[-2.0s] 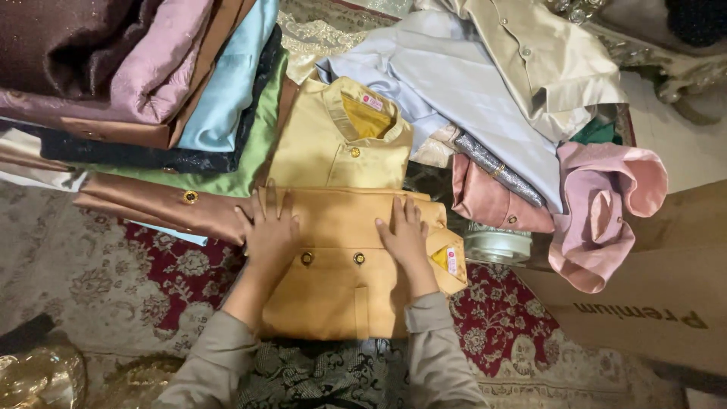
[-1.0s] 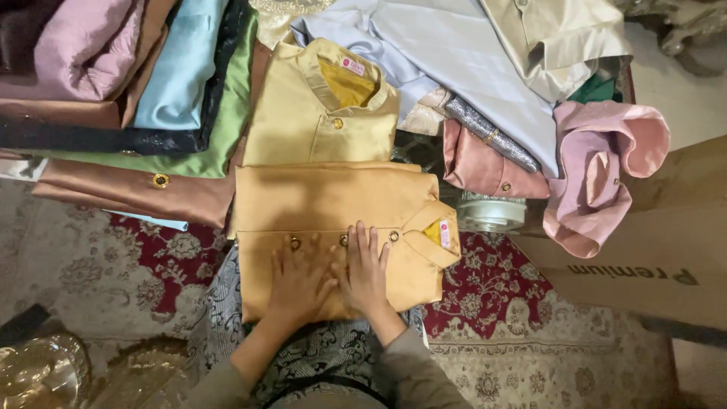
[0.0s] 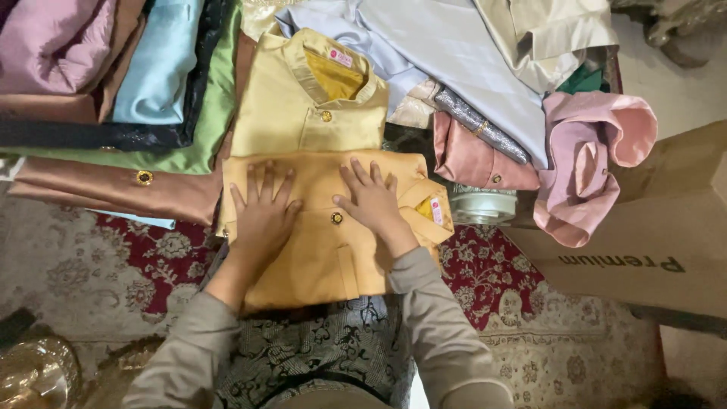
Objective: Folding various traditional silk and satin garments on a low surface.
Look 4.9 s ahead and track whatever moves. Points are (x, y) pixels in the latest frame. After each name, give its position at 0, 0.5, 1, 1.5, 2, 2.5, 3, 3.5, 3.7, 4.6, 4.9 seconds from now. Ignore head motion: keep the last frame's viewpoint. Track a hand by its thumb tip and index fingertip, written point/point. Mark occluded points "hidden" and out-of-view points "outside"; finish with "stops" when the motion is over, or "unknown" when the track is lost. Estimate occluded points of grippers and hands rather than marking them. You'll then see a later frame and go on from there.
orange satin shirt: (332, 229) (340, 250) (338, 287) (382, 238) (326, 235) (333, 228) stops
left hand: (300, 204)/(291, 172) (313, 199)/(305, 175) (305, 239)/(305, 235) (339, 209)/(353, 184) (302, 295)/(312, 255) (318, 249)/(325, 217) (316, 246)/(326, 217) (355, 235)/(364, 213) (349, 215)/(355, 192) (345, 268)/(358, 248) (388, 316)/(394, 266)
right hand: (335, 199)/(343, 165) (336, 220)/(342, 180) (358, 249)/(352, 220) (422, 209)/(422, 180) (353, 299)/(354, 246) (354, 244)/(352, 213) (421, 236)/(417, 205) (436, 224)/(463, 212) (419, 227)/(419, 218) (446, 234)/(447, 221) (412, 234)/(428, 217)

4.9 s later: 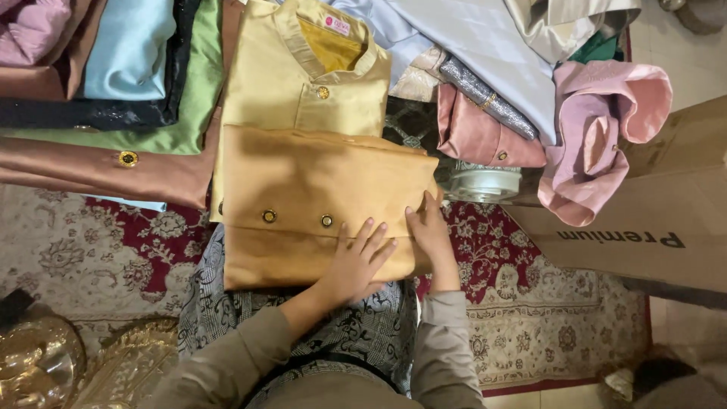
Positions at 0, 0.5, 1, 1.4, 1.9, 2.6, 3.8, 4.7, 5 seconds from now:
orange satin shirt: (327, 207) (326, 211) (318, 207) (320, 201) (310, 200) (256, 206) (215, 220) (252, 215) (267, 214)
left hand: (386, 292)/(392, 242) (394, 256)/(390, 217) (245, 213)/(248, 200) (258, 233)/(248, 220) (257, 213)/(238, 200) (178, 231)/(121, 211) (8, 280)/outside (237, 242)/(209, 214) (315, 249)/(321, 223)
right hand: (411, 208)/(427, 190) (414, 221)/(412, 225) (400, 207)/(404, 194) (340, 230)/(336, 218) (303, 249)/(292, 237) (357, 203)/(367, 176) (389, 218)/(406, 194) (263, 281)/(248, 246) (327, 241)/(327, 202)

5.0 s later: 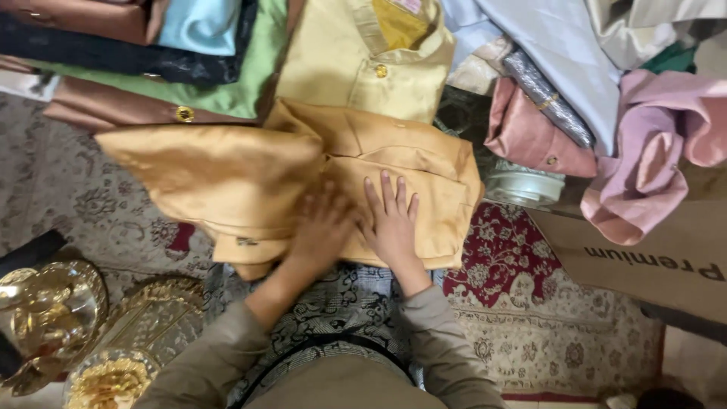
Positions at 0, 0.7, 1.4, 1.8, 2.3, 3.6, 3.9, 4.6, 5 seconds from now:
orange satin shirt: (307, 184) (327, 190) (328, 194) (324, 192) (321, 191) (323, 190) (321, 184) (337, 214) (330, 218)
left hand: (349, 227)/(359, 201) (348, 189)/(356, 168) (327, 177)/(333, 160) (359, 219)/(357, 198) (361, 265)/(376, 236) (314, 254)/(335, 235) (324, 263)/(346, 248) (330, 300)/(336, 292) (334, 209)/(329, 182)
right hand: (361, 220)/(367, 181) (360, 224)/(372, 172) (360, 227)/(376, 174) (384, 205)/(407, 174) (446, 193)/(454, 171) (388, 222)/(391, 172) (435, 184)/(435, 179) (437, 235)/(426, 222) (436, 243)/(425, 238)

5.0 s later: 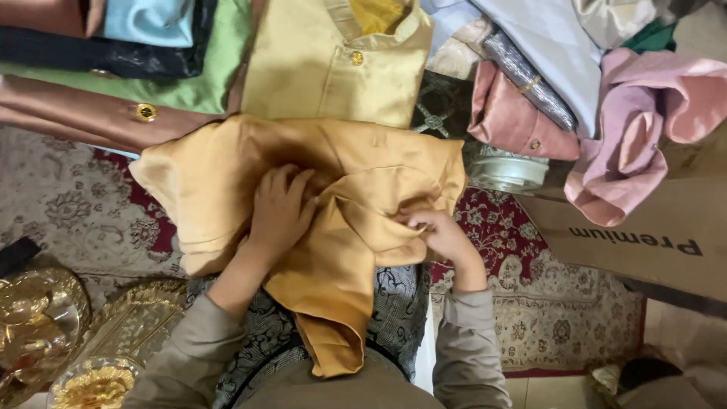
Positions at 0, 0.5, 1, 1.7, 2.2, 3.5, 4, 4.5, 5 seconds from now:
orange satin shirt: (312, 210) (314, 200) (313, 203) (307, 201) (300, 189) (308, 193) (302, 192) (305, 192) (301, 196)
left hand: (315, 200)/(310, 173) (264, 191)/(284, 161) (303, 215)/(291, 210) (246, 229)/(263, 215) (287, 187)/(298, 161) (193, 180)/(210, 169) (314, 199)/(308, 157) (287, 185)/(275, 150) (287, 189)/(278, 156)
right hand: (423, 233)/(411, 228) (422, 225)/(403, 199) (389, 246)/(370, 208) (347, 219)/(357, 210) (332, 202)/(334, 163) (423, 159)/(419, 174) (396, 156)/(400, 151) (371, 217)/(384, 180) (366, 202)/(352, 178)

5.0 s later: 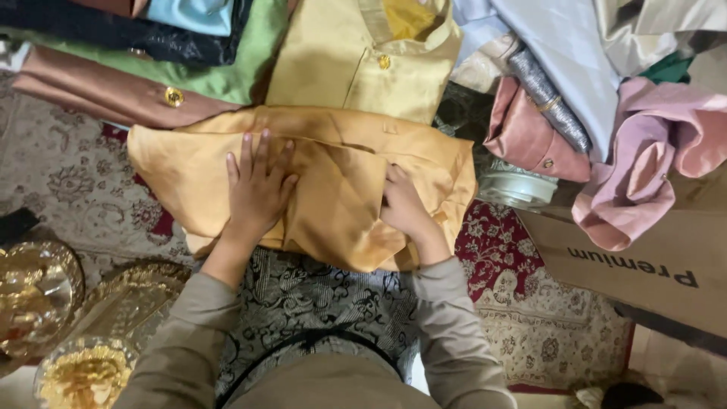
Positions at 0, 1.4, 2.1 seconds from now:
left hand: (295, 178)/(289, 144) (241, 157)/(240, 158) (226, 153)/(212, 148)
right hand: (374, 198)/(363, 173) (410, 164)/(412, 164) (385, 181)/(377, 165)

